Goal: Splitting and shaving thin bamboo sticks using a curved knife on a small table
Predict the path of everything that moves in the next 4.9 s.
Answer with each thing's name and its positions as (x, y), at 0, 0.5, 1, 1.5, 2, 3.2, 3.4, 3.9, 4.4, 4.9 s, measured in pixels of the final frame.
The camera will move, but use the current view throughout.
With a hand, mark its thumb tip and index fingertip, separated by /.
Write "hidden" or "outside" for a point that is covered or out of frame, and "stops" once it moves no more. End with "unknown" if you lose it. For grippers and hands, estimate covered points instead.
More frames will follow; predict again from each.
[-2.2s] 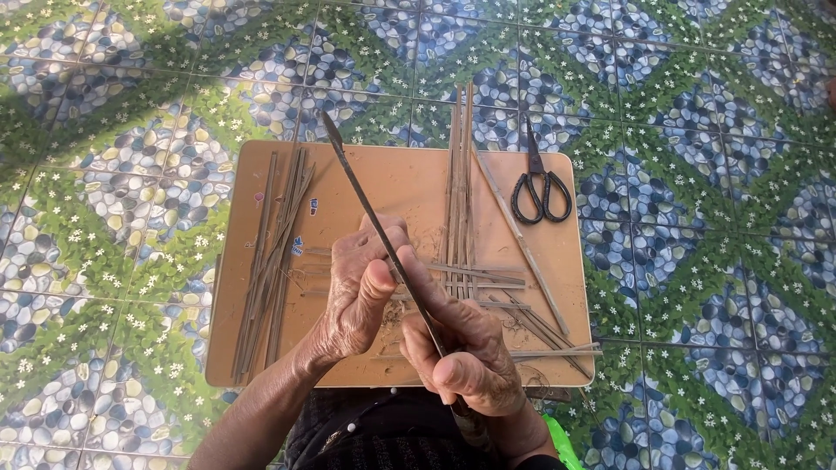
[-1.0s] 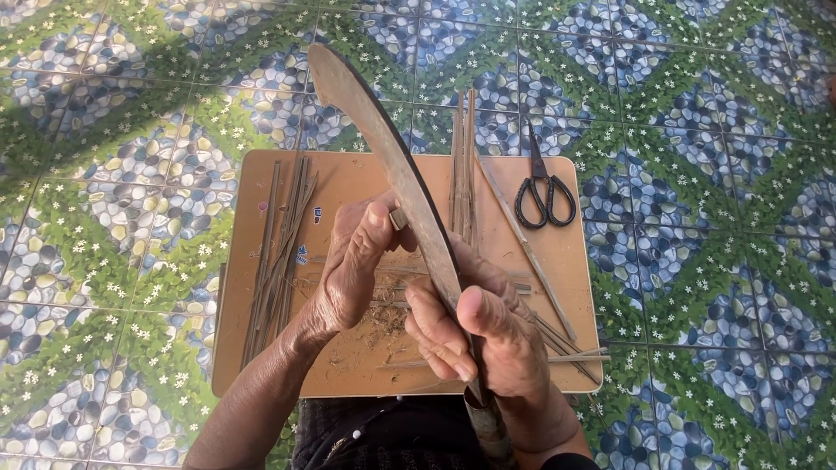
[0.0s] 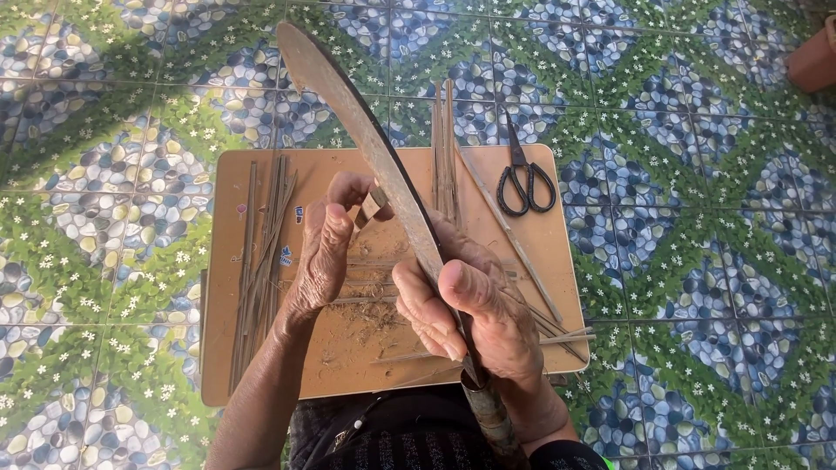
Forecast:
curved knife: (415, 225) (402, 223) (405, 212) (421, 215) (437, 203) (452, 222) (456, 224) (464, 231) (446, 242) (450, 247)
thin bamboo stick: (372, 204) (371, 209) (378, 215) (387, 206) (388, 223) (393, 224) (397, 225) (415, 232) (400, 238) (416, 251)
left hand: (341, 212)/(388, 197) (352, 210)/(385, 229) (359, 212)/(393, 230) (367, 212)/(403, 224) (362, 221)/(375, 253) (374, 227)/(405, 225) (376, 233)/(412, 208) (392, 228)/(407, 244) (383, 216)/(398, 245) (378, 241)/(407, 241)
right hand: (452, 265)/(379, 206) (441, 274)/(373, 189) (455, 288)/(390, 197) (457, 274)/(393, 208) (435, 357)/(397, 202) (433, 342)/(409, 199) (437, 346)/(421, 203) (438, 342)/(406, 224) (431, 360)/(405, 218) (432, 370)/(403, 253)

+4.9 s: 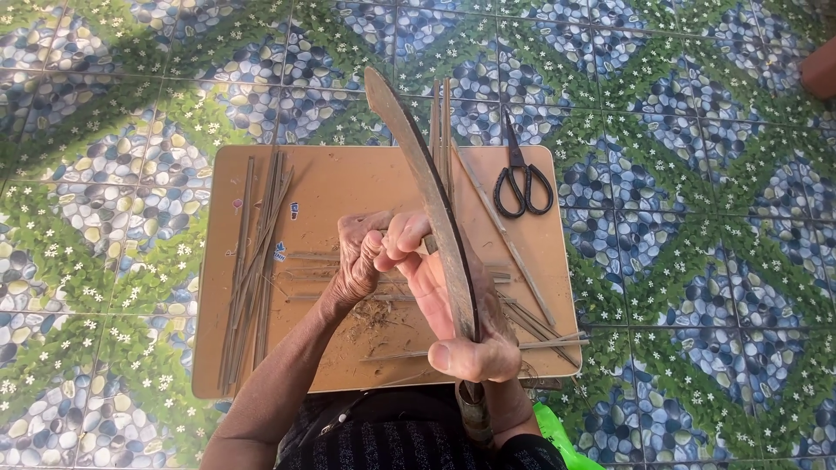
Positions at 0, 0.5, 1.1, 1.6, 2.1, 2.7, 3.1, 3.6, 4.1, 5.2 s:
curved knife: (447, 242) (420, 247) (366, 264) (364, 273) (392, 259) (424, 277) (415, 267) (403, 256) (381, 261) (328, 321)
thin bamboo stick: (415, 245) (388, 250) (355, 251) (356, 253) (374, 244) (376, 263) (391, 261) (389, 255) (374, 254) (357, 218)
left hand: (378, 235)/(408, 236) (379, 261)/(404, 240) (356, 243)/(360, 257) (345, 247)/(361, 257) (361, 234)/(369, 245) (359, 245)/(359, 246) (374, 247)/(387, 251) (373, 240)/(395, 246) (374, 255)/(399, 235) (371, 261)/(369, 281)
right hand: (426, 364)/(399, 246) (409, 364)/(378, 233) (420, 371)/(376, 244) (418, 363)/(366, 261) (434, 357)/(399, 256) (483, 390)/(428, 342) (463, 378)/(413, 278) (454, 365)/(402, 266) (430, 355)/(388, 258) (356, 390)/(343, 273)

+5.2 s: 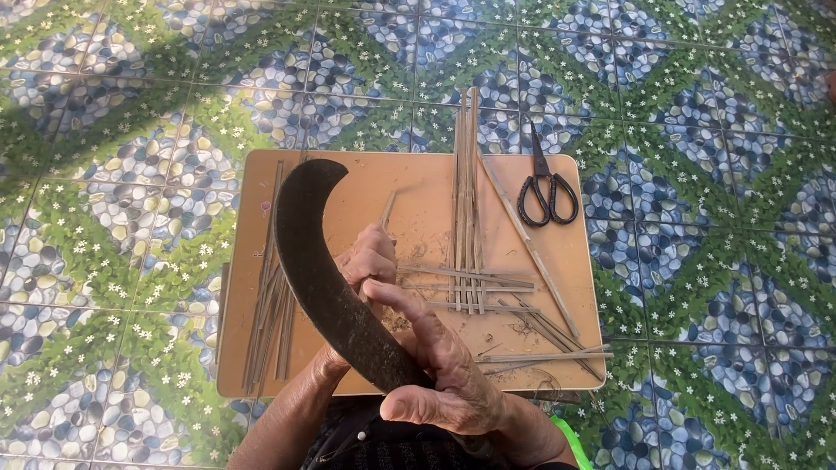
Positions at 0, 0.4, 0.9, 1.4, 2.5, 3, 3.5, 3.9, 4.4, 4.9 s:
curved knife: (353, 333) (353, 335) (356, 331) (358, 329) (378, 306) (462, 286) (666, 296) (514, 288) (528, 261) (408, 274)
thin bamboo stick: (381, 232) (388, 233) (359, 227) (358, 226) (371, 243) (388, 277) (463, 237) (470, 301) (412, 296) (363, 248)
left hand: (395, 275)/(392, 295) (384, 285)/(395, 298) (385, 278)/(387, 290) (384, 275)/(378, 288) (376, 338)/(403, 315) (395, 282)/(418, 252) (455, 256)/(465, 253) (456, 313)/(487, 311) (345, 330)/(352, 329) (325, 298)/(350, 288)
right hand: (379, 403)/(367, 286) (379, 407)/(365, 292) (382, 407)/(366, 294) (392, 405)/(366, 294) (422, 373)/(382, 288) (498, 385)/(463, 273) (651, 427)/(573, 250) (551, 351)/(472, 259) (562, 305)/(480, 240) (414, 311)/(410, 237)

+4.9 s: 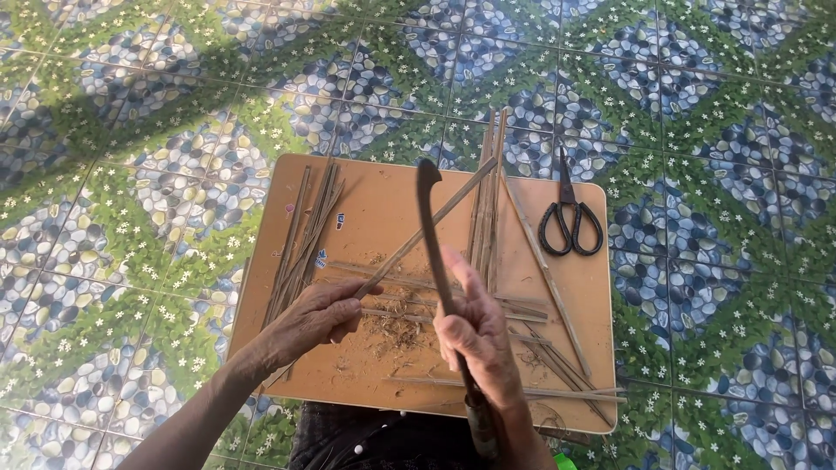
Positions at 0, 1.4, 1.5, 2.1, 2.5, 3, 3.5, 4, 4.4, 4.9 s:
curved knife: (441, 287) (343, 351) (342, 350) (348, 346) (349, 349) (377, 338) (375, 342) (375, 334) (374, 333) (417, 320)
thin bamboo stick: (398, 256) (376, 309) (377, 309) (381, 308) (384, 305) (410, 287) (413, 282) (412, 277) (399, 288) (387, 305)
left hand: (357, 301)/(382, 293) (322, 373)/(352, 345) (322, 361)/(344, 351) (330, 355)/(342, 373) (334, 353)/(344, 371) (328, 354)/(348, 358) (325, 350)/(343, 353) (317, 339)/(336, 349) (308, 345)/(325, 354) (293, 359)/(311, 379)
right hand: (444, 326)/(446, 251) (354, 397)/(370, 299) (352, 398)/(367, 303) (361, 391)/(370, 301) (360, 391)/(377, 302) (377, 376)/(393, 290) (384, 376)/(392, 296) (382, 375)/(383, 301) (383, 372)/(375, 305) (407, 355)/(401, 292)

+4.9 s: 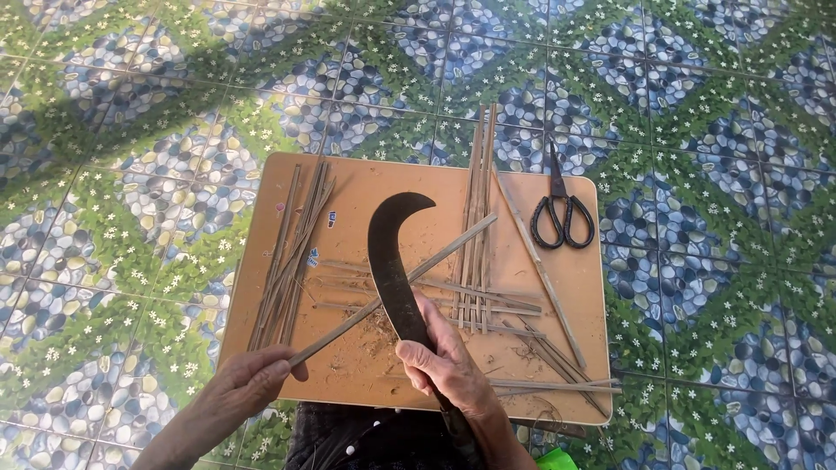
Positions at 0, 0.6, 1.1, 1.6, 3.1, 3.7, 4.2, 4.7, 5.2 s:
curved knife: (405, 316) (355, 342) (366, 335) (361, 335) (419, 309) (358, 342) (368, 330) (392, 314) (418, 308)
thin bamboo stick: (376, 303) (382, 293) (366, 297) (367, 287) (357, 317) (371, 309) (360, 310) (352, 320) (348, 325)
left hand: (283, 362)/(302, 381) (289, 361)/(305, 377) (268, 370)/(288, 385) (272, 369)/(294, 378) (251, 391)/(271, 404) (264, 380)/(283, 398) (253, 382)/(275, 399) (245, 394)/(268, 405) (237, 403)/(260, 416)
right hand: (395, 351)/(388, 289) (367, 378)/(353, 316) (364, 375)/(350, 310) (362, 380)/(350, 310) (410, 342)/(421, 266) (372, 378)/(381, 276) (380, 368)/(384, 272) (393, 353)/(398, 271) (413, 335)/(423, 264)

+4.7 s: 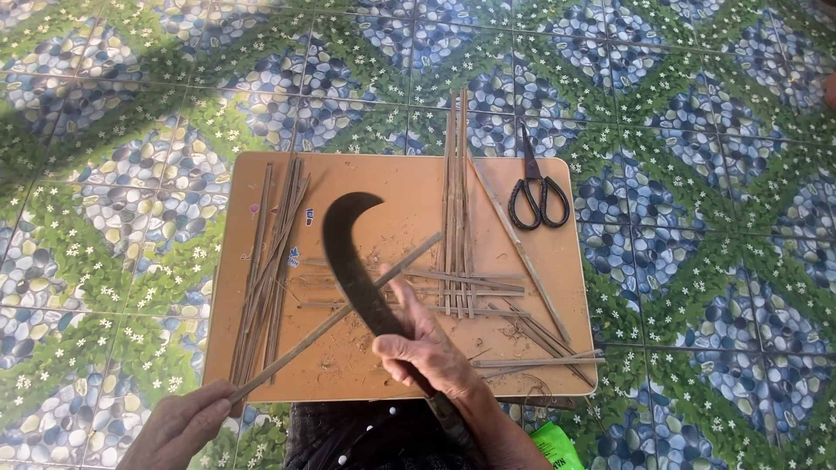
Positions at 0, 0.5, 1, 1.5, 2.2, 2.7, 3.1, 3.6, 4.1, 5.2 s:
curved knife: (375, 311) (401, 302) (359, 325) (344, 328) (411, 296) (390, 304) (392, 305) (406, 294) (467, 271) (422, 290)
thin bamboo stick: (333, 319) (330, 324) (337, 309) (330, 304) (322, 333) (327, 330) (323, 331) (324, 330) (290, 324) (348, 323)
left hand: (225, 402)/(250, 411) (217, 412)/(242, 423) (232, 396)/(254, 402) (227, 388)/(249, 399) (213, 414)/(231, 434) (225, 413)/(248, 423) (219, 418)/(234, 435) (218, 416)/(233, 431) (194, 427)/(215, 430) (299, 364)/(317, 343)
right hand: (378, 349)/(378, 267) (397, 330)/(403, 258) (367, 358)/(367, 279) (353, 366)/(349, 284) (398, 328)/(401, 265) (387, 339)/(387, 273) (388, 338)/(384, 278) (401, 325)/(407, 251) (463, 287)/(471, 230) (434, 306)/(395, 253)

